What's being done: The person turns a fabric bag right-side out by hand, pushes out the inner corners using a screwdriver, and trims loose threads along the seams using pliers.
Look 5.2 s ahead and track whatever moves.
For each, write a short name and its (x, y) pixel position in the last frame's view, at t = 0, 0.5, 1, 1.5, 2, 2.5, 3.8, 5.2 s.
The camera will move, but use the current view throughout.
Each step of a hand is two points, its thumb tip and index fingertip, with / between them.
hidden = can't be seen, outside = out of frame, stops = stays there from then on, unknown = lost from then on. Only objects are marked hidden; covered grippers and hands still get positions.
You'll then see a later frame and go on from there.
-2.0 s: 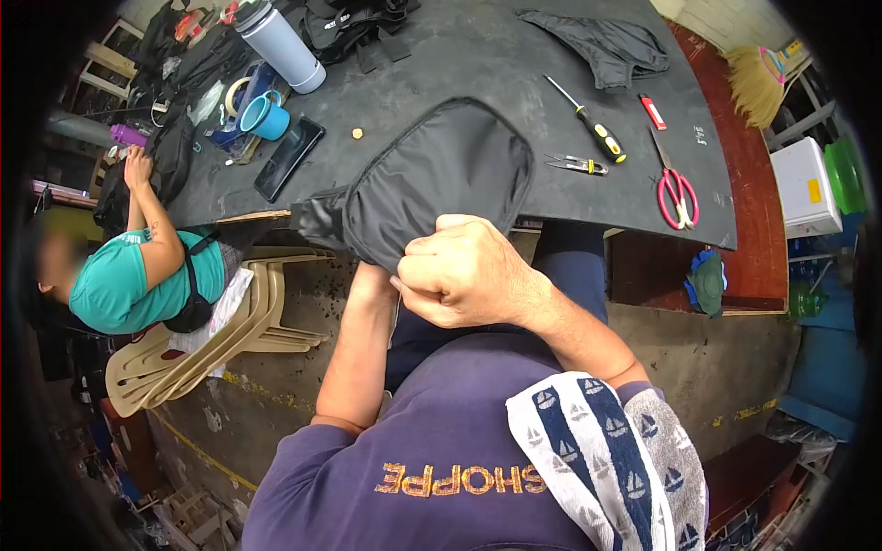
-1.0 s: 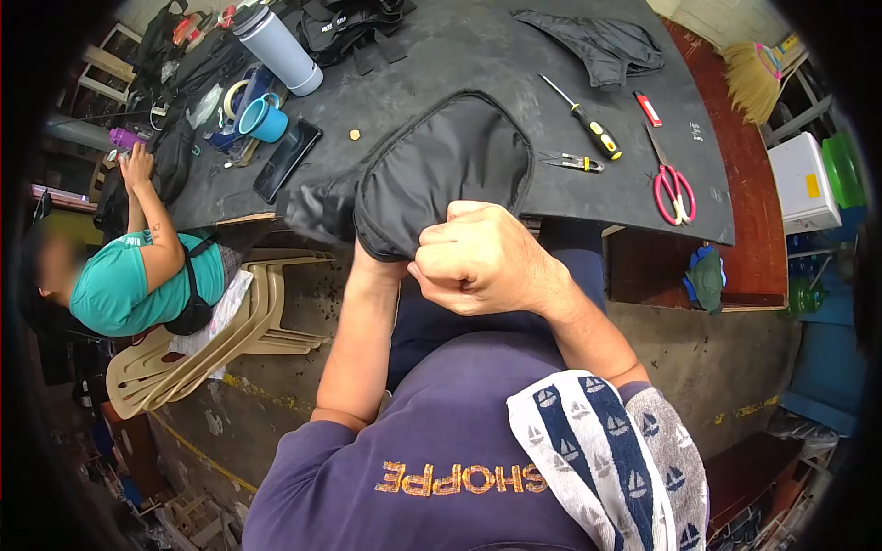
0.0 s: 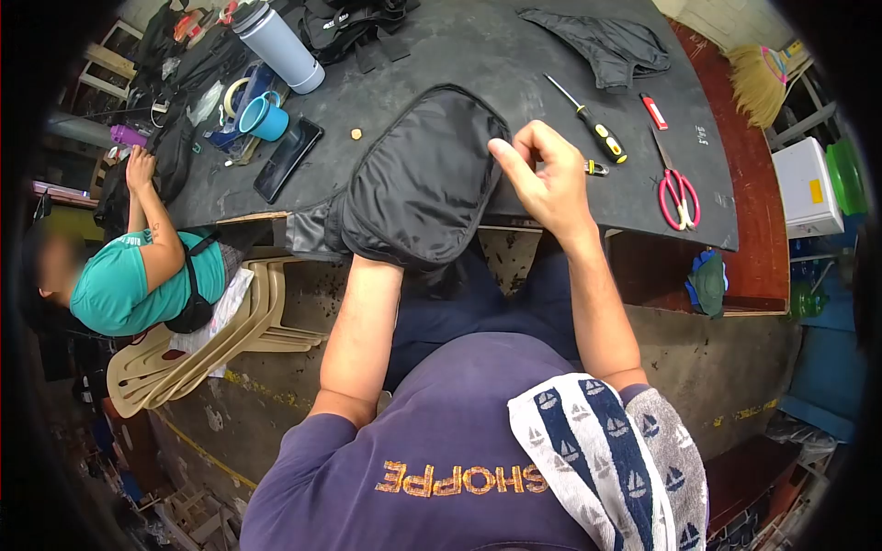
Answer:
black Yamaha fabric bag: (420, 176) (428, 176) (438, 176) (438, 176) (440, 173) (441, 173) (451, 213) (383, 193)
right hand: (493, 164)/(513, 171) (507, 154)/(514, 151) (511, 156)/(518, 153) (511, 157)/(518, 155) (512, 146)/(523, 146) (511, 148)/(523, 149) (493, 146)/(516, 113) (415, 338)/(408, 258)

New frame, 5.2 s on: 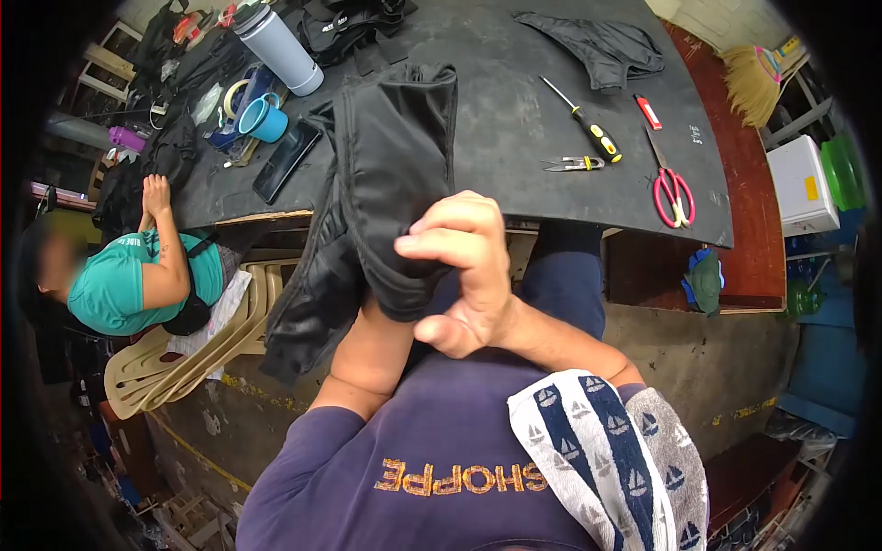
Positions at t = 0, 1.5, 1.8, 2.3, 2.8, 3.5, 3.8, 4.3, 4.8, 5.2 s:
black Yamaha fabric bag: (386, 186) (446, 217) (422, 176) (499, 170) (483, 123) (593, 171) (594, 175) (556, 124) (607, 213) (555, 246)
left hand: (434, 156)/(398, 102) (483, 197)/(494, 175) (475, 188)/(482, 166) (549, 221)/(538, 212) (545, 217)/(466, 188) (552, 275)/(515, 259) (546, 265)/(524, 246) (517, 202)/(527, 248) (545, 349)/(484, 376) (552, 259)/(543, 195)
right hand: (417, 327)/(410, 250) (456, 226)/(458, 194) (442, 249)/(437, 219) (514, 85)/(544, 116) (638, 68)/(567, 64) (722, 116)/(681, 125) (754, 137)/(703, 132) (702, 131)/(660, 95) (742, 147)/(692, 122) (602, 182)/(588, 187)

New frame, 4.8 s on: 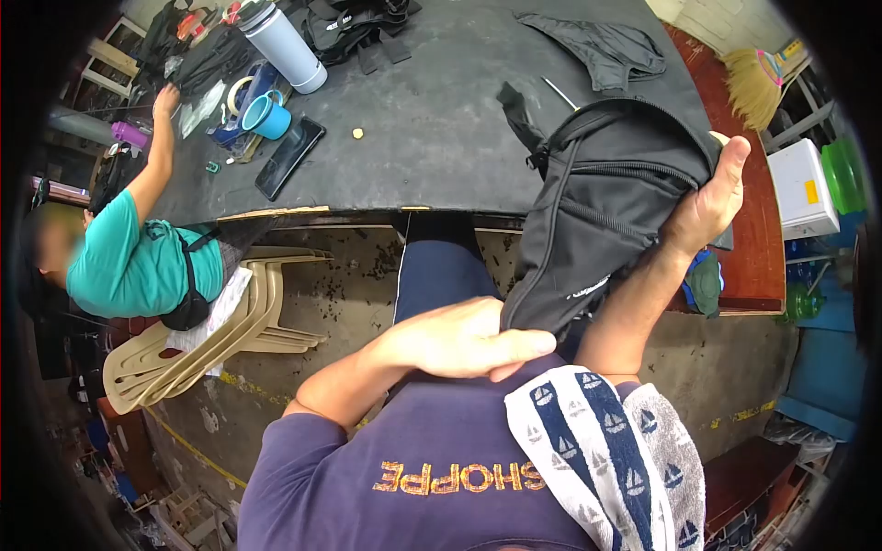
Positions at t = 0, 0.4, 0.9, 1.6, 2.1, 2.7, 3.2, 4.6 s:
black Yamaha fabric bag: (606, 207) (554, 238) (537, 267) (495, 257) (530, 246) (509, 262) (512, 254) (483, 251)
left hand: (545, 343)/(483, 370) (551, 252)/(543, 187) (553, 242)/(534, 177) (500, 164)/(493, 176) (492, 174)/(486, 193) (450, 153)/(464, 183) (455, 166)/(462, 197) (381, 262)/(496, 207)
right hand: (739, 142)/(690, 119) (600, 174)/(587, 180) (539, 201)/(538, 199) (510, 178)/(519, 182) (595, 140)/(582, 170) (568, 164)/(575, 200) (572, 169)/(582, 203) (519, 178)/(534, 204)

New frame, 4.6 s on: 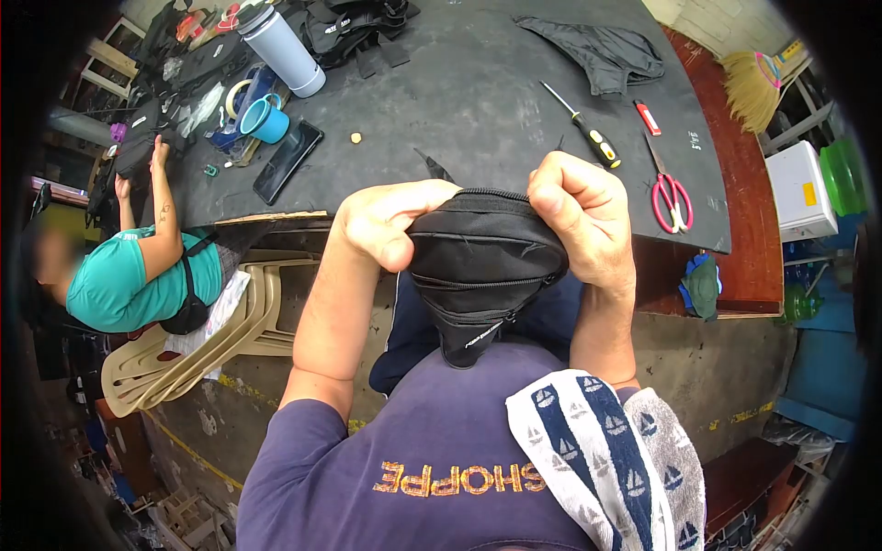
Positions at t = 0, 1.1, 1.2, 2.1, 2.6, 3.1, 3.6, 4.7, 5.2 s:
black Yamaha fabric bag: (482, 264) (478, 263) (478, 250) (472, 235) (482, 316) (490, 345) (492, 333) (433, 187) (397, 182)
left hand: (381, 277)/(496, 218) (438, 219)/(488, 224) (422, 195)/(484, 204) (477, 227)/(470, 167) (475, 294)/(497, 249) (488, 325)/(514, 283) (500, 338)/(533, 300) (421, 218)/(436, 179) (359, 209)/(371, 171)
right hand: (519, 191)/(534, 216) (546, 154)/(542, 192) (554, 147)/(539, 180) (625, 196)/(607, 136) (533, 212)/(480, 206) (468, 224)/(471, 254) (467, 180)/(504, 211) (479, 219)/(514, 214) (444, 229)/(433, 204)

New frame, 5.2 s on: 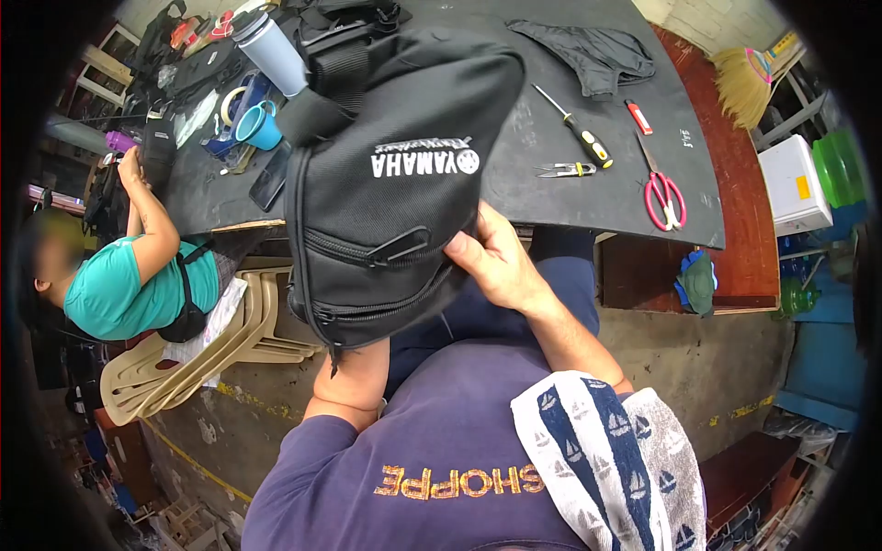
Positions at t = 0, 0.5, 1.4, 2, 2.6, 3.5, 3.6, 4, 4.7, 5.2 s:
black Yamaha fabric bag: (393, 186) (420, 194) (484, 311) (483, 314) (481, 321) (442, 275) (439, 272) (439, 279) (437, 260) (453, 250)
left hand: (355, 213)/(367, 176) (351, 213)/(367, 170) (490, 281)/(495, 243) (456, 367)/(462, 326) (485, 357)/(492, 314) (465, 301)/(465, 244) (465, 302)/(466, 243) (473, 301)/(474, 243) (476, 279)/(470, 223) (426, 271)/(420, 228)
right hand: (440, 232)/(428, 207) (409, 308)/(392, 283) (583, 160)/(527, 231) (562, 157)/(526, 209) (524, 170)/(503, 219) (561, 456)/(537, 389) (571, 440)/(544, 372) (640, 159)/(591, 167) (540, 183)/(526, 177) (553, 157)/(553, 140)

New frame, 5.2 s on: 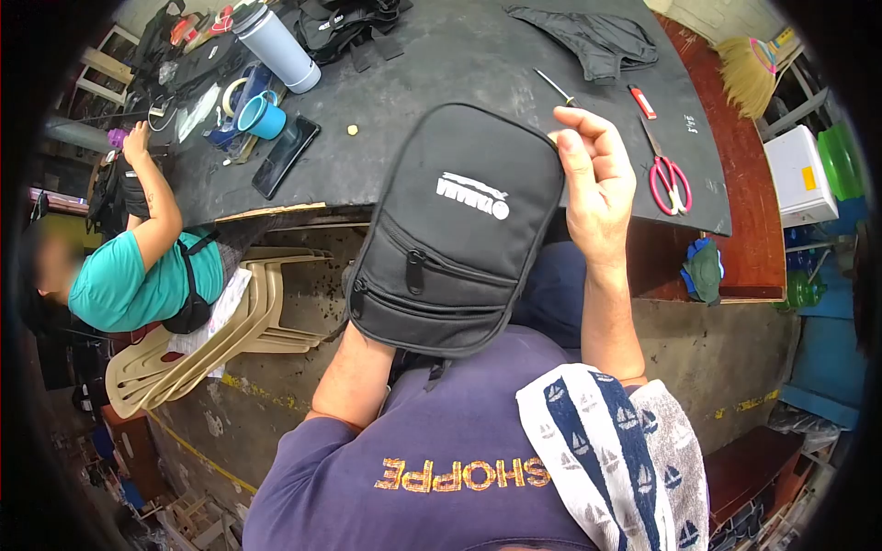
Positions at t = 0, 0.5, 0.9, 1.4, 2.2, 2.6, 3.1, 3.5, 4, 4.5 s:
black Yamaha fabric bag: (455, 230) (450, 215) (408, 188) (418, 184) (460, 121) (464, 142) (467, 97) (467, 57) outside outside
left hand: (429, 253)/(422, 211) (421, 231)/(416, 195) (371, 207)/(389, 170) (391, 197)/(438, 152) (449, 139)/(477, 133) (445, 174)/(465, 169) (472, 97)/(492, 91) (420, 89)/(418, 86) outside outside
right hand: (554, 134)/(553, 118) (533, 153)/(520, 185) (520, 200)/(500, 238) (554, 174)/(554, 165) (528, 134)/(529, 126) (531, 147)/(531, 138) (520, 128)/(517, 130) outside/(568, 8) outside outside

